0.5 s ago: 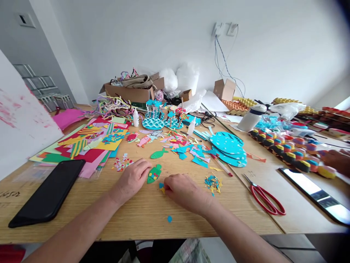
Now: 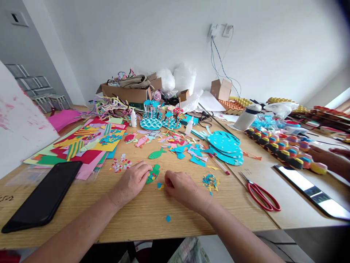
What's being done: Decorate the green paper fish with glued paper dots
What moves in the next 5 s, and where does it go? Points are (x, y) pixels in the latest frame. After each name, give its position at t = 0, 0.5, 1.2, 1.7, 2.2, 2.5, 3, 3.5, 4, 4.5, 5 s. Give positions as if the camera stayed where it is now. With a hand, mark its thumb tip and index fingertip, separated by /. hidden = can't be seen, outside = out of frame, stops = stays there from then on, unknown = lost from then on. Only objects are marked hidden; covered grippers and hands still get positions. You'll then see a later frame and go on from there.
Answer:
yellow paper dot: hidden hidden (163, 174) hidden hidden hidden hidden (171, 186) stops
blue paper dot: hidden hidden hidden hidden hidden hidden hidden (159, 174) (155, 171) (155, 165) (154, 168)
left hand: (147, 171)/(153, 173) (146, 170)/(152, 172) (157, 175)/(161, 177) (154, 183)/(157, 185) (144, 177)/(147, 180) (144, 179)/(148, 182) (146, 181)/(150, 185) (153, 177)/(155, 179) (155, 173)/(153, 176) (143, 178)/(146, 180) (143, 181)/(148, 183)
right hand: (171, 186)/(167, 186) (174, 182)/(172, 182) (166, 177)/(164, 171) (166, 182)/(161, 185) (163, 185)/(159, 187) (164, 186)/(159, 188) (162, 187)/(159, 190) (162, 176)/(162, 176) (157, 171)/(156, 171) (157, 164)/(156, 166) (157, 167)/(155, 169)

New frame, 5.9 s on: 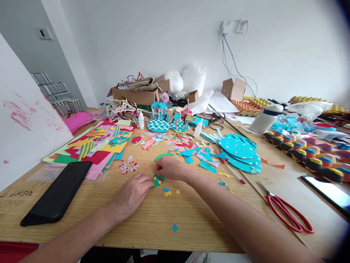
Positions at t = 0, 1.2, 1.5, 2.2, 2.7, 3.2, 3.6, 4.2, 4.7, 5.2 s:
left hand: (148, 186)/(156, 187) (150, 186)/(155, 188) (150, 187)/(155, 189) (148, 186)/(155, 188) (148, 186)/(155, 189) (145, 184)/(154, 185) (151, 202)/(157, 189) (147, 196)/(153, 186) (147, 195)/(153, 186) (140, 188)/(148, 184)
right hand: (160, 174)/(158, 175) (161, 173)/(158, 173) (160, 172)/(158, 174) (160, 175)/(158, 175) (160, 175)/(158, 175) (168, 161)/(164, 163) (169, 174)/(162, 175) (160, 172)/(156, 173) (159, 171)/(156, 172) (169, 159)/(163, 161)

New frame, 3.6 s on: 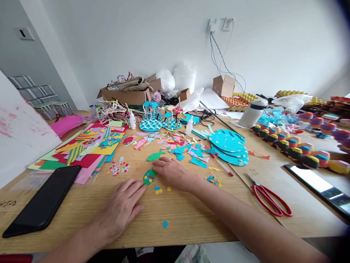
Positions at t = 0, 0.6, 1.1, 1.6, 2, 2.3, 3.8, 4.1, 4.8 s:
left hand: (142, 201)/(148, 188) (139, 195)/(144, 185) (139, 195)/(144, 186) (130, 188)/(138, 184) (117, 151)/(120, 151) (127, 163)/(130, 166) (131, 166)/(132, 168) (131, 165)/(133, 170) (146, 164)/(146, 168)
right hand: (161, 173)/(154, 173) (151, 171)/(147, 172) (150, 170)/(147, 171) (159, 157)/(154, 160) (167, 152)/(164, 154) (168, 151)/(165, 154) (163, 160)/(159, 162) (163, 160)/(159, 162) (149, 167)/(148, 168)

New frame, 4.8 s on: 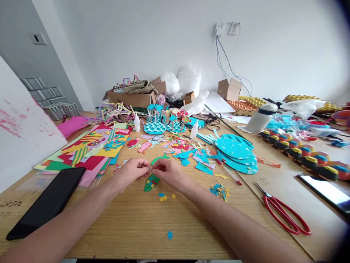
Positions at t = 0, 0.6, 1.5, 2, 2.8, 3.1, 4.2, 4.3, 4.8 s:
pink paper dot: (151, 167) (154, 173) (153, 177) hidden hidden hidden hidden (154, 179) (154, 179)
left hand: (150, 169)/(150, 173) (146, 171)/(149, 173) (145, 178)/(153, 181) (145, 179)/(154, 181) (145, 178)/(153, 182) (145, 180)/(154, 184) (143, 179)/(153, 181) (140, 174)/(149, 174) (116, 167)/(115, 172)
right hand: (153, 172)/(152, 173) (156, 174)/(156, 179) (156, 178)/(155, 181) (156, 179)/(155, 180) (157, 175)/(155, 179) (157, 178)/(154, 183) (157, 170)/(154, 173) (160, 164)/(158, 168) (170, 163)/(168, 167)

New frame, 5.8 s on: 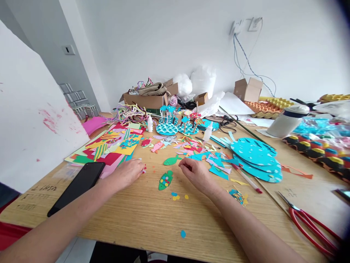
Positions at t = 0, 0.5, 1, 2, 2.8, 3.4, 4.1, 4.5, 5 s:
blue paper dot: hidden hidden (173, 194) (175, 175) (175, 174) (170, 178) stops
left hand: (140, 171)/(142, 174) (141, 169)/(144, 173) (156, 167)/(160, 171) (174, 178)/(175, 181) (170, 176)/(171, 180) (159, 185)/(162, 191) stops
right hand: (183, 166)/(180, 170) (182, 180)/(178, 183) (176, 195)/(173, 198) (173, 175)/(177, 177) (177, 175)/(177, 178) (173, 178)/(171, 180) stops

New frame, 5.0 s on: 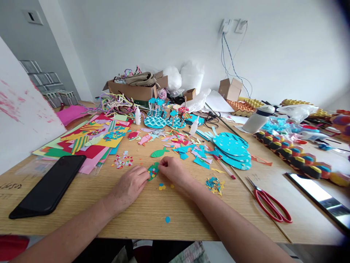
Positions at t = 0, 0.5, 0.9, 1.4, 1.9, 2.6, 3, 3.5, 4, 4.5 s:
left hand: (145, 178)/(150, 183) (143, 179)/(150, 183) (142, 180)/(149, 183) (141, 179)/(150, 183) (135, 173)/(144, 178) (146, 178)/(152, 182) (142, 183)/(147, 187) (143, 178)/(147, 183) (148, 176)/(153, 178) (153, 176)/(159, 178)
right hand: (161, 167)/(159, 169) (158, 169)/(156, 174) (159, 168)/(157, 172) (158, 168)/(157, 172) (175, 154)/(175, 158) (176, 201)/(170, 204) (186, 192)/(180, 194) (175, 183)/(172, 186) (176, 183)/(172, 184) (174, 185)/(171, 187)

